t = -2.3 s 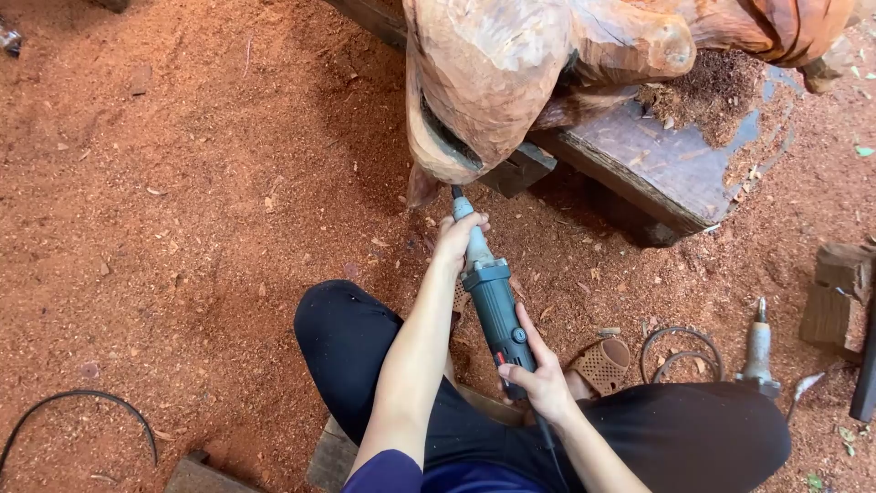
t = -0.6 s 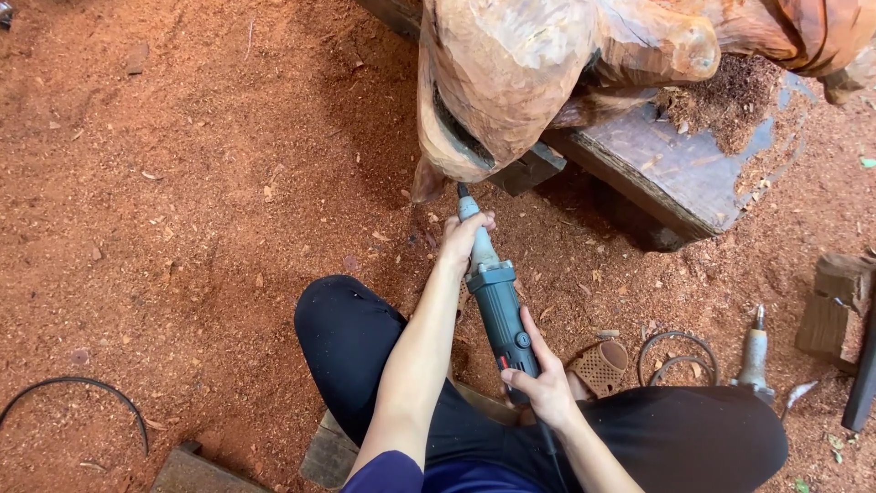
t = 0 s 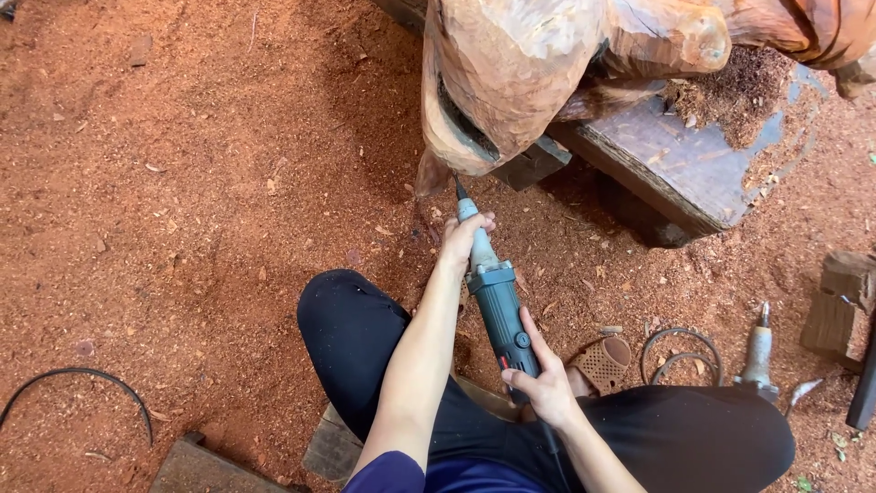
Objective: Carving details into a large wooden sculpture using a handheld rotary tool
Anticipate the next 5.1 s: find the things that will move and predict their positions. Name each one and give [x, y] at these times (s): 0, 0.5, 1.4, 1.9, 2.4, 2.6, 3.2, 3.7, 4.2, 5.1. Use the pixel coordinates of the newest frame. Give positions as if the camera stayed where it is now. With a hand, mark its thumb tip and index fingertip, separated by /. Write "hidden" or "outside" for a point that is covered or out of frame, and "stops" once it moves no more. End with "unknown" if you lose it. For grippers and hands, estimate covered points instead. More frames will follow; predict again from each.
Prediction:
teal and silver rotary grinder: [494, 292] [491, 295] [608, 248] [609, 252] [605, 251] [614, 256] [632, 262] [636, 247] [645, 254] [650, 297]
left hand: [488, 221]/[486, 214] [487, 230]/[475, 227] [588, 167]/[595, 157] [591, 178]/[599, 169] [585, 178]/[589, 169] [597, 181]/[604, 166] [628, 181]/[615, 160] [645, 162]/[627, 144] [654, 166]/[630, 159] [682, 187]/[686, 187]
right hand: [507, 375]/[525, 307] [505, 375]/[523, 310] [624, 335]/[641, 269] [633, 338]/[643, 275] [629, 335]/[638, 272] [636, 341]/[648, 279] [638, 355]/[663, 295] [631, 342]/[661, 284] [639, 345]/[669, 287] [873, 367]/outside

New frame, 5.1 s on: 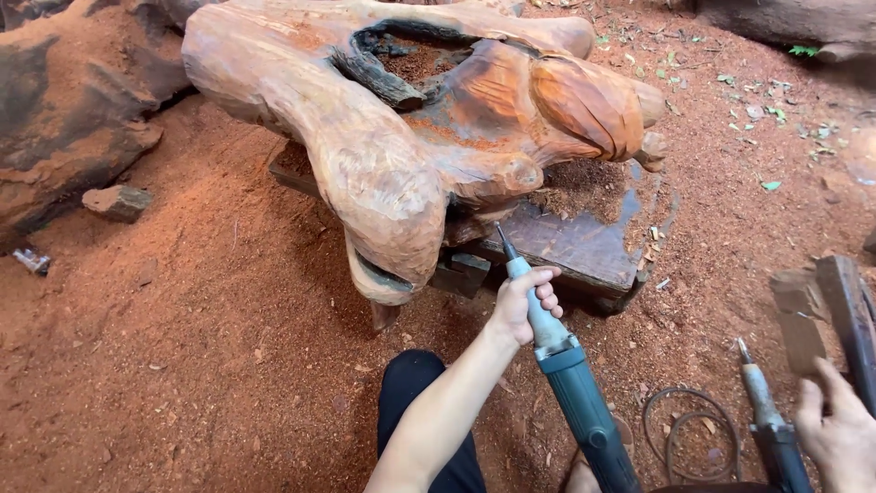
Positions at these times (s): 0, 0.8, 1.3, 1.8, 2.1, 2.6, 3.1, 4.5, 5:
teal and silver rotary grinder: [565, 370] [552, 329] [541, 306] [546, 312] [542, 313] [533, 312] [524, 311] [544, 324] [544, 325]
left hand: [550, 272]/[558, 271] [520, 254]/[518, 256] [502, 236]/[507, 225] [507, 243]/[505, 228] [505, 244]/[505, 230] [499, 243]/[506, 230] [495, 240]/[494, 247] [512, 250]/[507, 225] [514, 252]/[508, 224]
right hand: [807, 381]/[817, 355] [598, 422]/[604, 350] [582, 382]/[582, 322] [583, 387]/[585, 328] [578, 388]/[581, 328] [565, 390]/[572, 329] [556, 388]/[562, 328] [572, 406]/[585, 343] [574, 408]/[583, 347]

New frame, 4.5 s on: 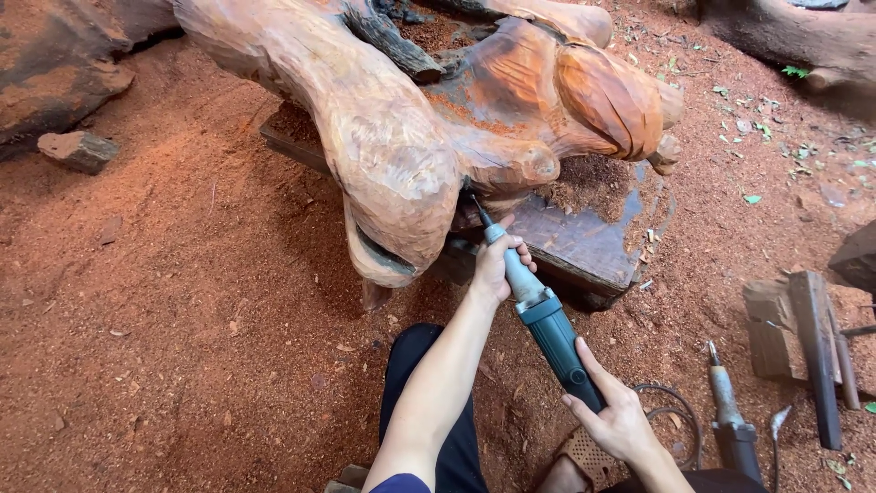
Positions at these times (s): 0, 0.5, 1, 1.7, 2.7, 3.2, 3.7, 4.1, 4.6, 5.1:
teal and silver rotary grinder: [543, 316] [543, 317] [541, 318] [538, 315] [553, 321] [551, 318] [549, 315] [567, 319] [606, 285] [603, 283]
left hand: [518, 240]/[512, 215] [519, 243]/[513, 214] [517, 245]/[512, 215] [515, 241]/[513, 215] [528, 245]/[518, 210] [524, 244]/[519, 210] [522, 242]/[518, 211] [533, 239]/[535, 233] [534, 213]/[551, 183] [534, 220]/[549, 185]
right hand: [566, 399]/[582, 338] [567, 401]/[580, 342] [565, 402]/[579, 341] [562, 398]/[576, 339] [575, 404]/[591, 344] [574, 400]/[587, 341] [573, 397]/[585, 338] [600, 401]/[608, 343] [675, 373]/[654, 298] [671, 374]/[652, 297]

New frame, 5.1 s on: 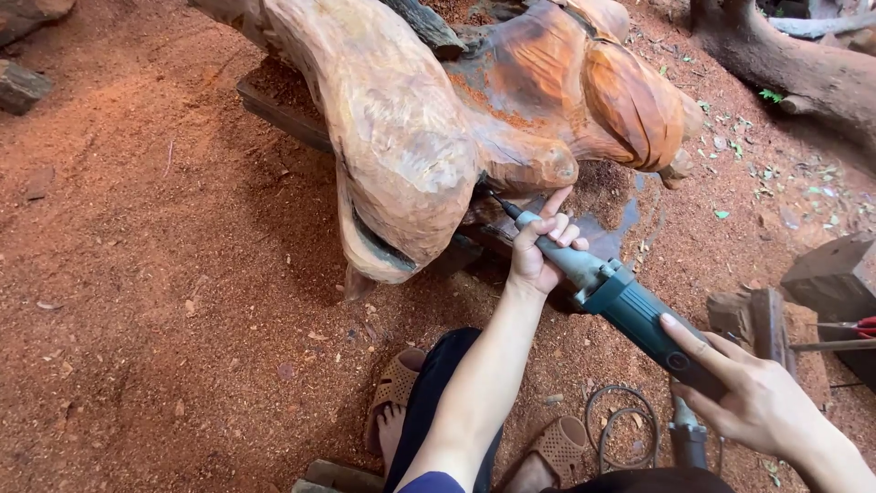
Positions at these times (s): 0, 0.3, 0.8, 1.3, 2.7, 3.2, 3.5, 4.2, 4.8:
right hand: [679, 393]/[667, 315] [676, 394]/[666, 316] [674, 395]/[661, 318] [665, 394]/[654, 321] [669, 406]/[659, 324] [671, 407]/[661, 327] [672, 408]/[665, 327] [661, 406]/[658, 326] [673, 410]/[667, 331]

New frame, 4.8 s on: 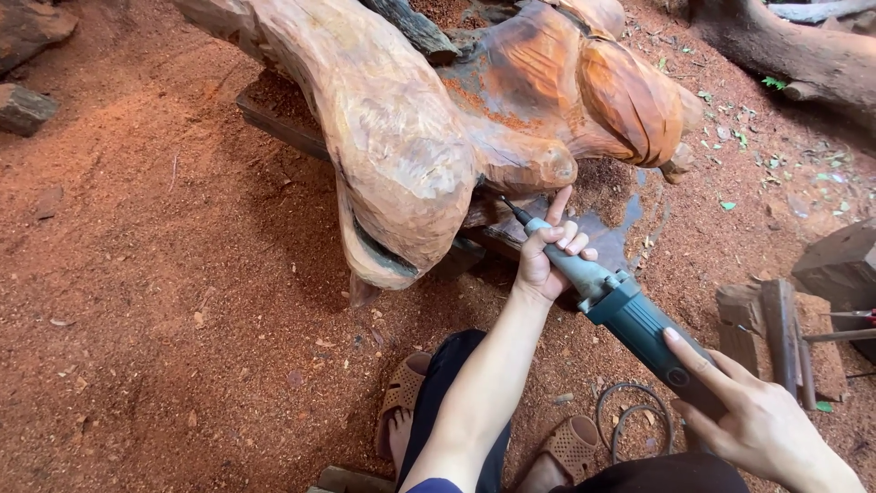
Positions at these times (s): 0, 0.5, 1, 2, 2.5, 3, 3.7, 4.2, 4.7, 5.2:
teal and silver rotary grinder: [623, 305] [622, 308] [588, 327] [575, 328] [541, 323] [533, 328] [531, 335] [528, 331] stops
left hand: [562, 233]/[569, 188] [563, 233]/[571, 187] [558, 247]/[559, 230] [556, 249]/[548, 226] [542, 244]/[536, 225] [537, 253]/[540, 240] [533, 259]/[531, 258] [540, 255]/[538, 231] stops
right hand: [681, 410]/[672, 329] [677, 412]/[671, 333] [616, 415]/[625, 350] [598, 414]/[613, 354] [545, 417]/[572, 360] [530, 419]/[554, 363] [530, 418]/[553, 361] [520, 406]/[552, 356] [516, 402]/[549, 350] [517, 401]/[548, 350]

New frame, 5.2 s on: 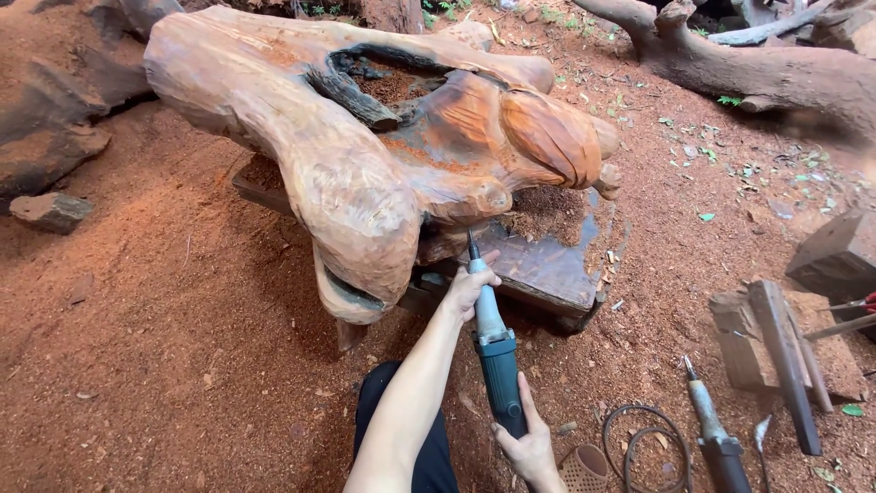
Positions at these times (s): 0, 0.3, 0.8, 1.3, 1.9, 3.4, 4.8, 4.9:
teal and silver rotary grinder: [497, 353] [499, 355] [500, 354] [509, 353] [548, 348] [557, 340] stops
left hand: [496, 282]/[502, 256] [496, 283]/[501, 254] [490, 283]/[497, 253] [495, 281]/[500, 261] [524, 273]/[523, 256] stops
right hand: [497, 426]/[524, 372] [499, 427]/[525, 372] [507, 422]/[528, 370] [521, 424]/[539, 369] [566, 424]/[578, 361] [586, 419]/[589, 355] [590, 425]/[592, 359] [591, 425]/[591, 358]

